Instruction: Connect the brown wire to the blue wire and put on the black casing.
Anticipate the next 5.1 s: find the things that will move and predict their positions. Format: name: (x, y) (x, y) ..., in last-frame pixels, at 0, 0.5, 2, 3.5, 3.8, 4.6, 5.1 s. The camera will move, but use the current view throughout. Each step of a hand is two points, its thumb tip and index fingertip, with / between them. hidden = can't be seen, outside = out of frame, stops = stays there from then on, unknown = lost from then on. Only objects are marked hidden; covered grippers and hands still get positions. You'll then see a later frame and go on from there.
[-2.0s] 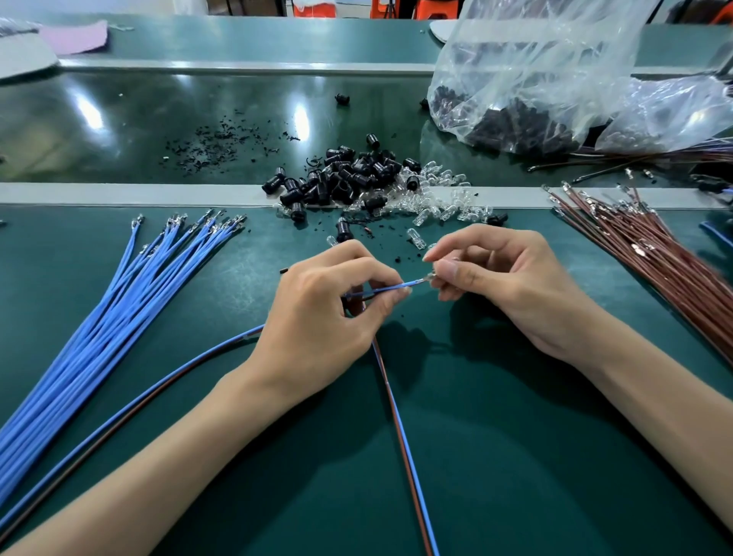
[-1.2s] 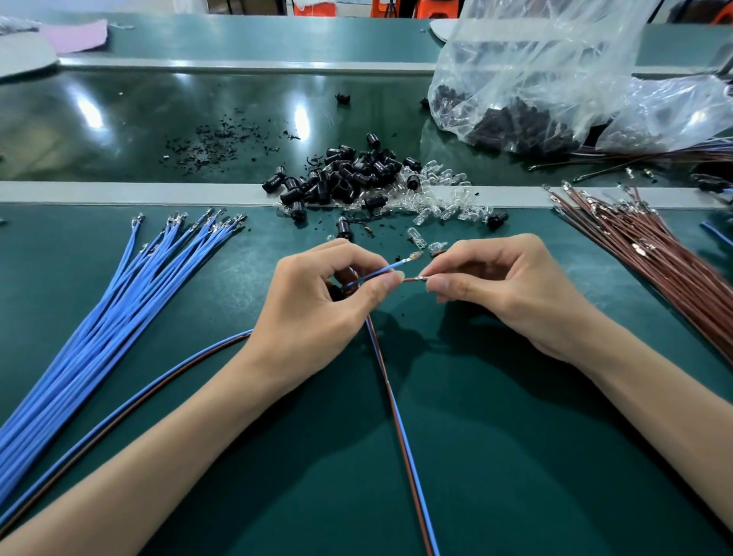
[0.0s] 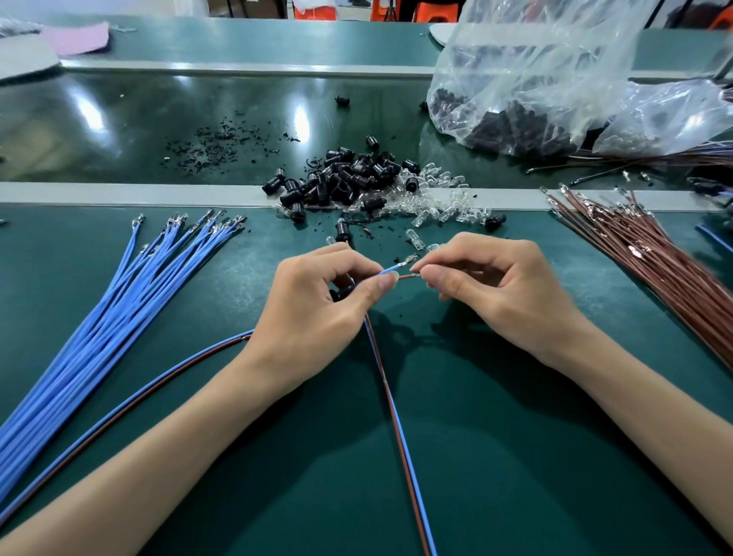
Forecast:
black casing: (339, 293) (337, 292) (344, 300) (341, 301) (344, 303) (349, 303) (348, 309)
left hand: (394, 276)/(392, 291) (393, 275)/(391, 297) (398, 288)/(398, 308) (395, 282)/(388, 297) (399, 287)/(390, 298) (405, 285)/(399, 284) (400, 287)/(397, 290)
right hand: (421, 272)/(413, 271) (414, 282)/(409, 273) (418, 282)/(414, 282) (429, 276)/(417, 271) (425, 278)/(415, 276) (407, 283)/(398, 273) (414, 295)/(404, 275)

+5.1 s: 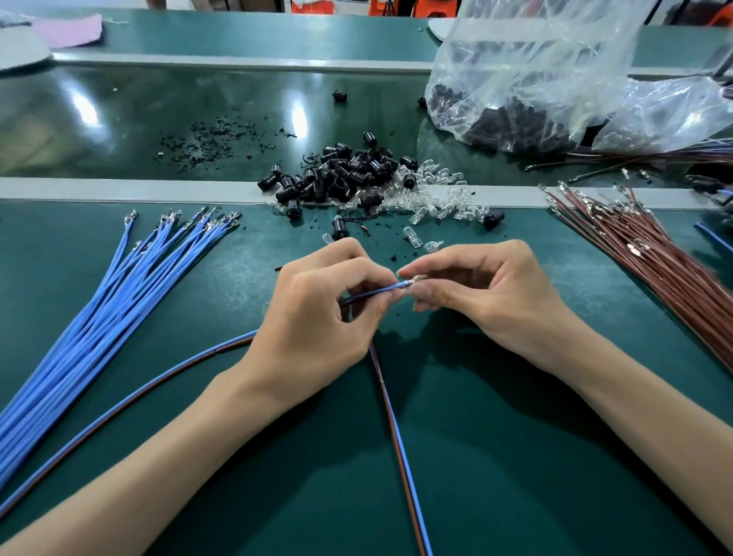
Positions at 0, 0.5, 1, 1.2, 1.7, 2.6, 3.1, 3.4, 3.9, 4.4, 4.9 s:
clear plastic insulator cap: (413, 282) (416, 278) (416, 281) (416, 283) (405, 280) (395, 286) (401, 284) (401, 278) stops
left hand: (398, 285)/(395, 287) (395, 281)/(389, 286) (396, 284)/(392, 288) (397, 285)/(392, 291) (395, 279)/(385, 286) (366, 247)/(389, 226) (387, 257)/(392, 246) (395, 265)/(396, 264) (392, 261)/(398, 284) (397, 261)/(394, 299) (398, 258)/(392, 305)
right hand: (412, 293)/(402, 273) (417, 287)/(411, 265) (415, 300)/(408, 275) (415, 300)/(405, 279) (401, 299)/(394, 274) (400, 290)/(397, 279) (399, 289)/(400, 278) (402, 288)/(401, 272) (402, 281)/(405, 258) stops

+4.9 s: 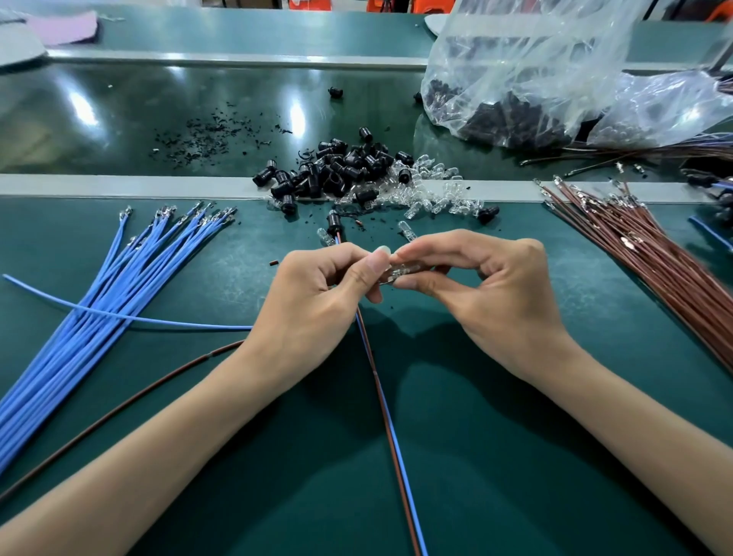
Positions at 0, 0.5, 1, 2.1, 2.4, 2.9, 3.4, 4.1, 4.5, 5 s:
blue and brown wire pair: (200, 359) (204, 358) (204, 358) (248, 336) (243, 333) (250, 348) (152, 311) (164, 318) (165, 318) (156, 314)
black casing: hidden hidden hidden (313, 303) (309, 296) (373, 276) (382, 280) (394, 299) (403, 302) (406, 298)
clear plastic insulator cap: (399, 271) (400, 271) (398, 272) (404, 264) (412, 256) (401, 267) (399, 275) hidden hidden hidden
left hand: (391, 249)/(386, 297) (391, 247)/(383, 299) (393, 251)/(381, 305) (367, 280)/(380, 264) (327, 321)/(320, 298) (371, 293)/(361, 305) (379, 279)/(372, 312) (391, 298)/(380, 335) (386, 293)/(377, 328) (373, 294)/(364, 330)
right hand: (395, 277)/(397, 245) (399, 277)/(399, 247) (393, 283)/(395, 250) (401, 271)/(398, 252) (408, 264)/(408, 249) (402, 274)/(400, 254) (395, 282)/(393, 260) (371, 312)/(376, 294) (379, 310)/(393, 302) (386, 313)/(400, 302)

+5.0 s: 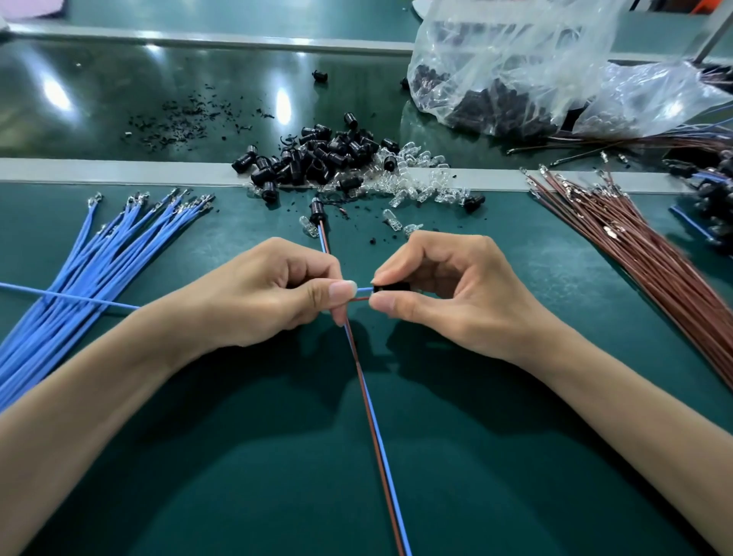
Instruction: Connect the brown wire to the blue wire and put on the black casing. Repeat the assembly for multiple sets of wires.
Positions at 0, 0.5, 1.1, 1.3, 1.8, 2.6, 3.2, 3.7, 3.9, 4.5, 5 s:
blue and brown wire pair: (128, 306) (357, 368) (396, 392) (386, 405) stops
black casing: (392, 288) (434, 203) (333, 224) (329, 229) stops
black casing: (270, 194) (270, 194) (270, 194) (270, 194) (269, 193) (273, 169) (291, 175) (293, 172) (291, 145) (376, 281) (356, 260)
brown wire: hidden hidden hidden hidden hidden hidden hidden (662, 265) (544, 200) (389, 193) (352, 218)
left hand: (357, 283)/(347, 321) (434, 306)/(411, 352) (377, 303)/(338, 339) (345, 190)/(291, 229) (278, 182)/(258, 186) (279, 159)/(265, 162) (301, 172)/(287, 173) (300, 167)/(291, 175) (294, 144)/(297, 160) (375, 294)/(379, 291) (362, 267)/(366, 256)
right hand: (370, 303)/(385, 292) (416, 208)/(421, 189) (397, 232)/(390, 231) (393, 237)/(389, 241) (355, 307)/(373, 320) (568, 208)/(584, 198) (525, 205)/(568, 205) (542, 166)/(562, 174) (472, 95)/(469, 124) (456, 152)/(448, 149) (324, 333)/(335, 329)

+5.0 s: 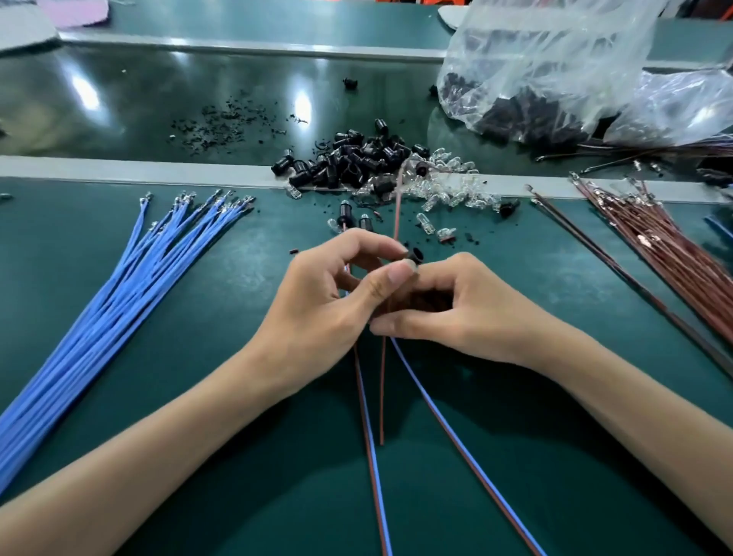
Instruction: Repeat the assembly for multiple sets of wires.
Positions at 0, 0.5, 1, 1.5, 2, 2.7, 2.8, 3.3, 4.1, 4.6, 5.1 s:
black casing: (413, 257) (376, 224) (390, 251) (396, 261) (406, 265) (412, 266) (410, 265) (415, 270) (423, 297) (419, 305) (414, 301)
brown wire: (397, 218) (561, 174) (564, 202) (571, 201) (556, 207) (526, 195) (520, 198) (514, 201) (455, 237) (425, 267) (400, 325)
left hand: (411, 264)/(416, 254) (379, 242)/(394, 208) (396, 260)/(406, 241) (414, 276)/(411, 256) (418, 274)/(419, 262) (421, 277)/(424, 267) (422, 273)/(421, 266) (430, 278)/(425, 278) (439, 293)/(434, 298) (439, 290)/(430, 297) (434, 284)/(430, 289)
right hand: (369, 327)/(377, 325) (485, 187)/(475, 210) (430, 224)/(421, 236) (417, 236)/(416, 242) (442, 215)/(442, 221) (423, 241)/(422, 249) (450, 210)/(438, 225) (462, 198)/(457, 226) (454, 207)/(441, 232) (469, 196)/(464, 220) (422, 236)/(423, 256)

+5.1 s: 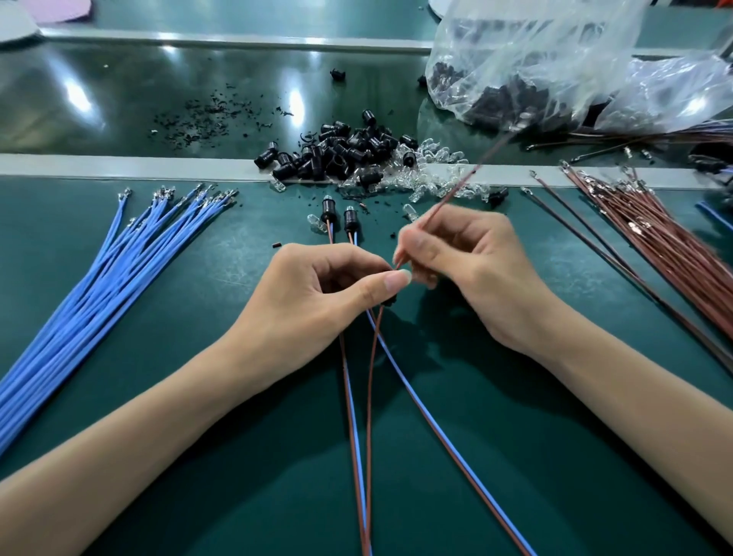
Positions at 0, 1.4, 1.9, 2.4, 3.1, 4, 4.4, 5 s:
black casing: (388, 296) (264, 232) (264, 229) (266, 230) (320, 246) (348, 272) (348, 273) (350, 248)
brown wire: (378, 321) (276, 290) (276, 285) (276, 281) (316, 341) (336, 339) (335, 336) (317, 357)
blue wire: hidden hidden hidden hidden (334, 216) (375, 218) (465, 161) (522, 103)
left hand: (411, 278)/(408, 283) (251, 192)/(268, 216) (244, 197)/(270, 215) (248, 201)/(272, 222) (317, 218)/(334, 244) (357, 231)/(367, 260) (357, 227)/(363, 258) (380, 247)/(358, 244)
right hand: (400, 229)/(402, 250) (231, 217)/(229, 229) (229, 222)/(220, 227) (258, 236)/(247, 210) (455, 172)/(443, 179) (379, 199)/(367, 213) (370, 201)/(362, 217) (453, 148)/(436, 175)

